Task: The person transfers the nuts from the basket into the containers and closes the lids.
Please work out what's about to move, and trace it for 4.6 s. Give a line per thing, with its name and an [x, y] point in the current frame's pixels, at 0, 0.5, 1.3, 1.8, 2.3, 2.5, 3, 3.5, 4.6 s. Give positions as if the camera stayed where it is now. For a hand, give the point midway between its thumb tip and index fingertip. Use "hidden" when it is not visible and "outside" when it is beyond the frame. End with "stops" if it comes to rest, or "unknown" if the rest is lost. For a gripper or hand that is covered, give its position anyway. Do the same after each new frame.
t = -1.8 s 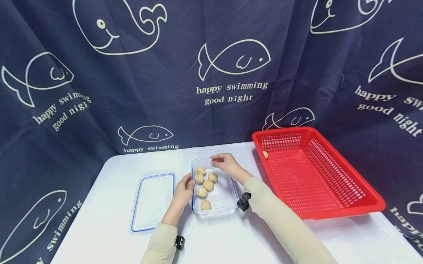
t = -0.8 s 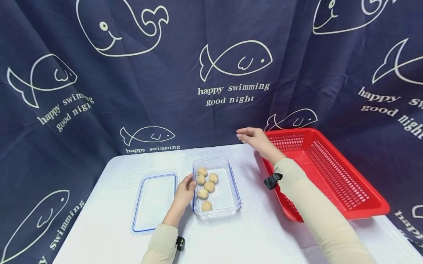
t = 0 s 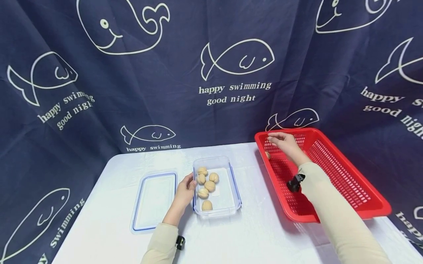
walnut: [268, 155] [268, 155] [268, 155] [267, 154] [267, 155] [267, 153] [269, 150] [266, 145] [252, 143]
right hand: [273, 136] [274, 144] [271, 155] [271, 156] [271, 156] [272, 154] [275, 150] [271, 144] [258, 143]

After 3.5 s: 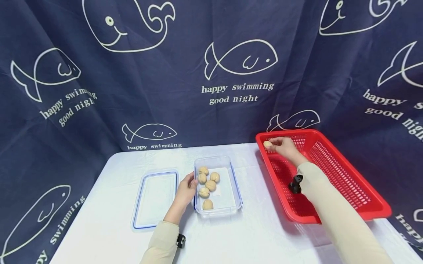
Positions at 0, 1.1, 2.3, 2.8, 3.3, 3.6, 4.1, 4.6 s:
walnut: [268, 145] [255, 143] [218, 166] [212, 181] [213, 189] [217, 199] stops
right hand: [272, 145] [260, 144] [223, 167] [217, 183] [216, 189] [218, 188] [210, 183] [185, 191]

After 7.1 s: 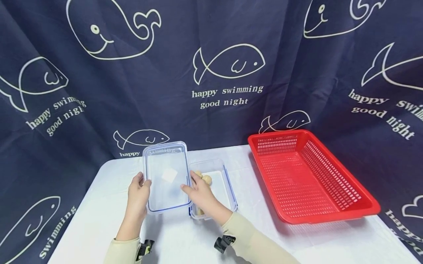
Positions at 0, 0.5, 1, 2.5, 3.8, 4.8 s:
clear plastic lid with blue rim: [167, 177] [180, 160] [191, 156] [209, 184] stops
left hand: [145, 177] [157, 165] [167, 162] [189, 178] [190, 186] [191, 184]
right hand: [190, 178] [207, 161] [222, 154] [228, 170] [231, 180] [231, 177]

